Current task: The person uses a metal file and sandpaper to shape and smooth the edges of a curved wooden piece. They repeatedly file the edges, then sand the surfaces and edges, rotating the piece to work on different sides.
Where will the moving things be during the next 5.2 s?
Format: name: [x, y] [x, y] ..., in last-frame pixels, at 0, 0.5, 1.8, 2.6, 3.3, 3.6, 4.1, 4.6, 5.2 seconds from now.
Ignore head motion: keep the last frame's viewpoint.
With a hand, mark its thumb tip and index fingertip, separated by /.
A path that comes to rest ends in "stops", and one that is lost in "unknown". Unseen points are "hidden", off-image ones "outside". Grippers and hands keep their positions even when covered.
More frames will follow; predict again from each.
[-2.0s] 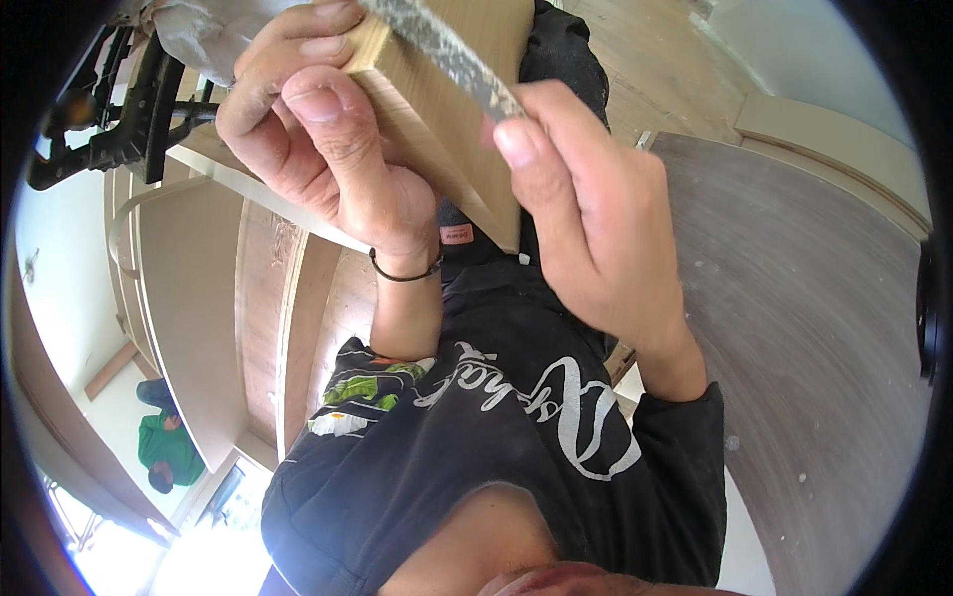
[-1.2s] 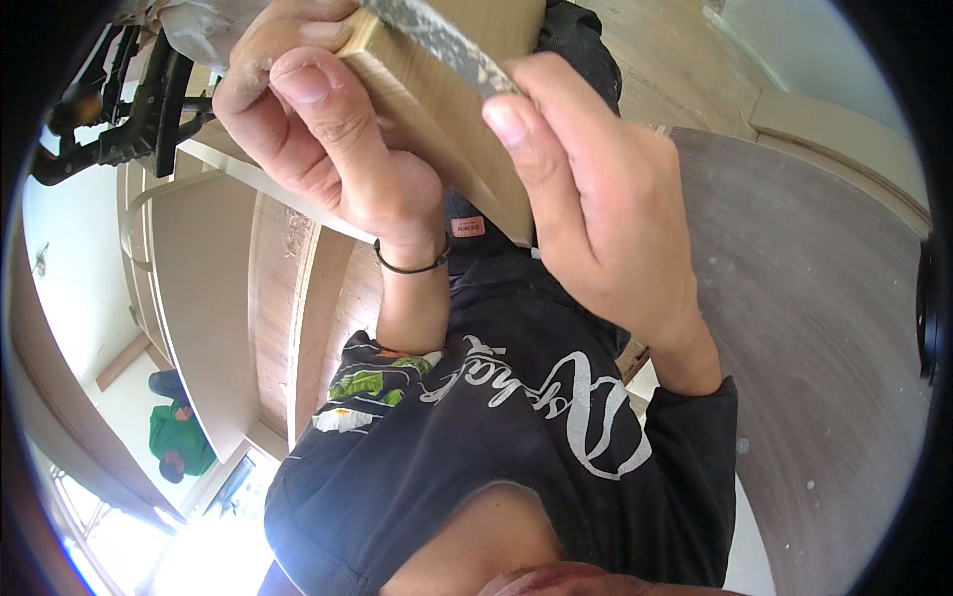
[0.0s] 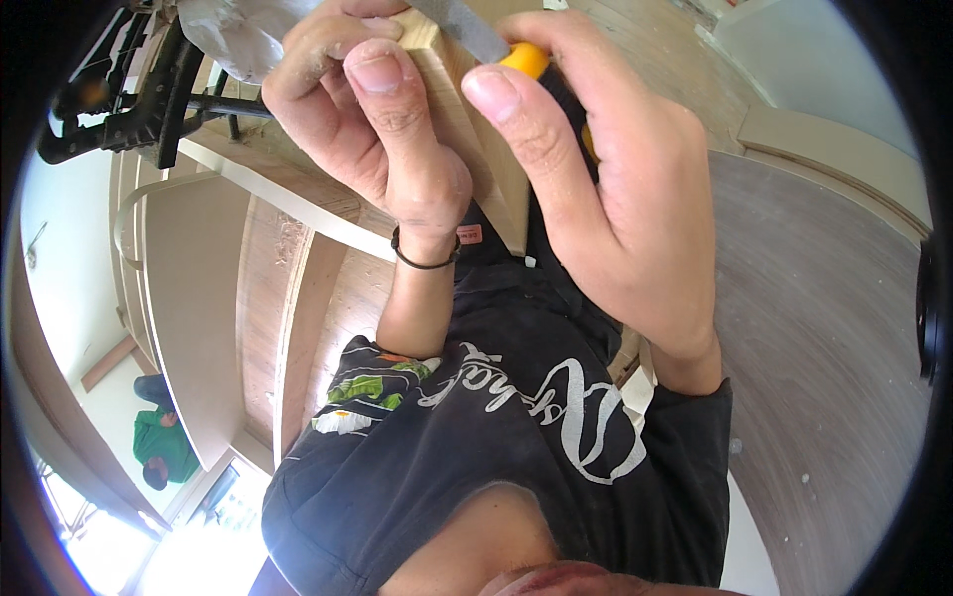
light wooden board: [484, 134] [464, 98] [456, 83] [467, 69] [435, 77] [449, 50] [454, 57] [445, 38] [456, 75]
metal file with yellow-black handle: [462, 22] [468, 29] [433, 52] [372, 67] [440, 23] [390, 41] [375, 76] [365, 42] [425, 31]
left hand: [354, 71]/[361, 35] [305, 93]/[328, 45] [255, 84]/[298, 43] [268, 66]/[299, 59] [245, 86]/[288, 56] [248, 89]/[291, 50] [257, 84]/[290, 46] [259, 95]/[304, 36] [264, 34]/outside
right hand: [478, 99]/[493, 53] [505, 116]/[500, 92] [483, 153]/[483, 114] [456, 165]/[460, 115] [479, 112]/[470, 81] [450, 143]/[447, 101] [470, 158]/[464, 115] [448, 135]/[451, 100] [481, 135]/[473, 98]

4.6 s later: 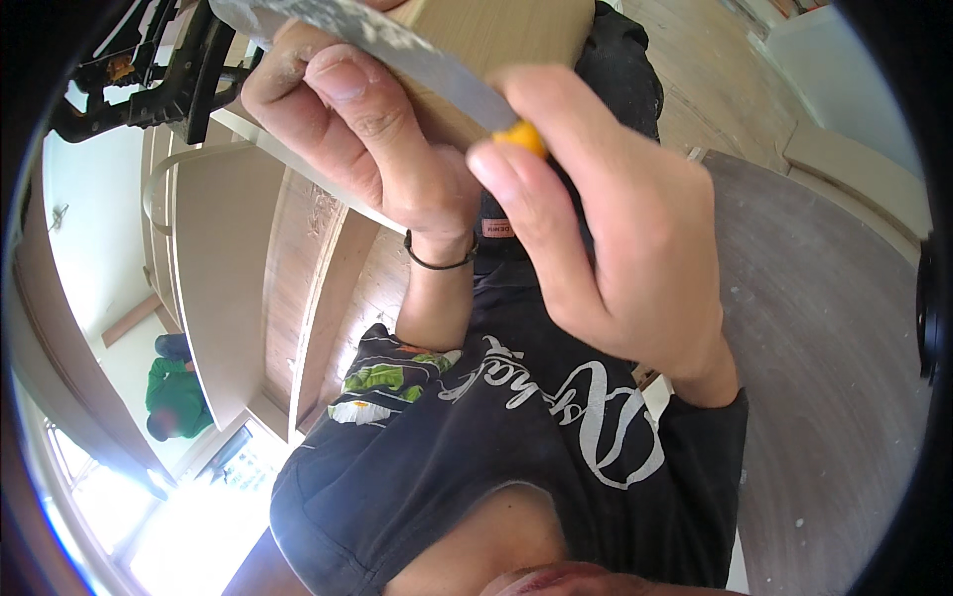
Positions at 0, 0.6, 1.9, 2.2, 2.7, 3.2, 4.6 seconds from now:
light wooden board: [484, 45] [494, 88] [799, 215] [782, 217] [800, 263] [872, 238] [906, 226]
metal file with yellow-black handle: [395, 45] [458, 33] [692, 140] [660, 211] [802, 254] [870, 200] [894, 257]
left hand: [277, 106]/[327, 35] [275, 44]/outside [706, 292]/[691, 136] [569, 315]/[660, 136] [738, 327]/[722, 188] [826, 347]/[821, 247] [854, 431]/[900, 248]
right hand: [482, 154]/[489, 111] [518, 154]/[512, 109] [749, 340]/[757, 284] [746, 363]/[756, 312] [793, 368]/[786, 316] [845, 308]/[813, 260] [818, 384]/[831, 336]

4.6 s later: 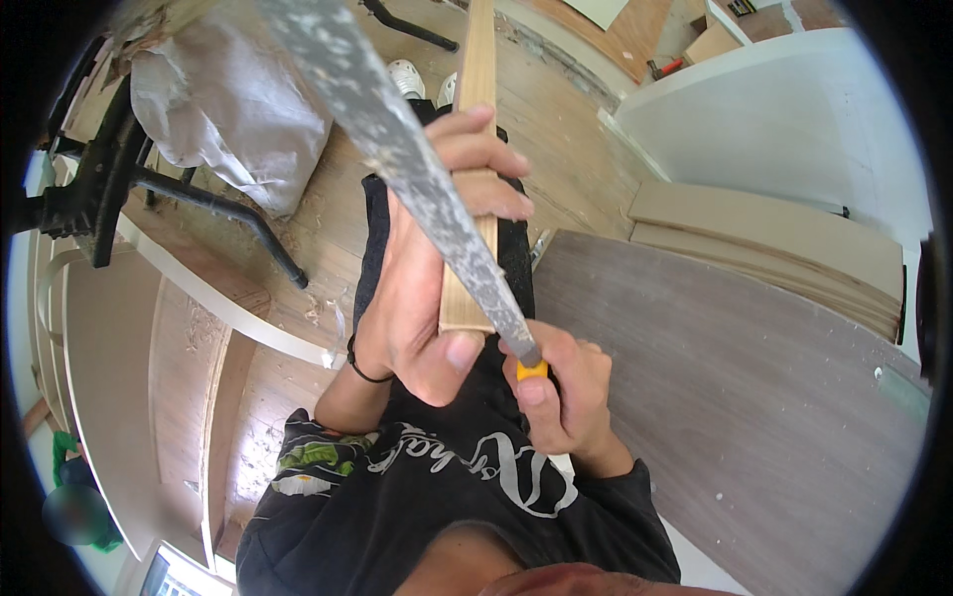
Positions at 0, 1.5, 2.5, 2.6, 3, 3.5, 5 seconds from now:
light wooden board: [474, 186] [419, 196] [393, 220] [402, 224] [398, 186] [378, 246] [422, 269]
metal file with yellow-black handle: [444, 223] [522, 207] [522, 207] [522, 207] [518, 206] [555, 207] [405, 220]
dark gray sandpaper: hidden hidden [559, 227] [577, 204] hidden hidden hidden
left hand: [485, 390]/[517, 209] [337, 380]/[302, 231] [299, 323]/[280, 245] [306, 295]/[283, 229] [298, 309]/[260, 265] [181, 342]/[243, 223] [269, 301]/[304, 225]
right hand: [501, 369]/[497, 323] [451, 288]/[452, 273] [562, 225]/[570, 198] [563, 213]/[574, 181] [496, 234]/[515, 229] [538, 216]/[529, 220] [425, 288]/[423, 277]

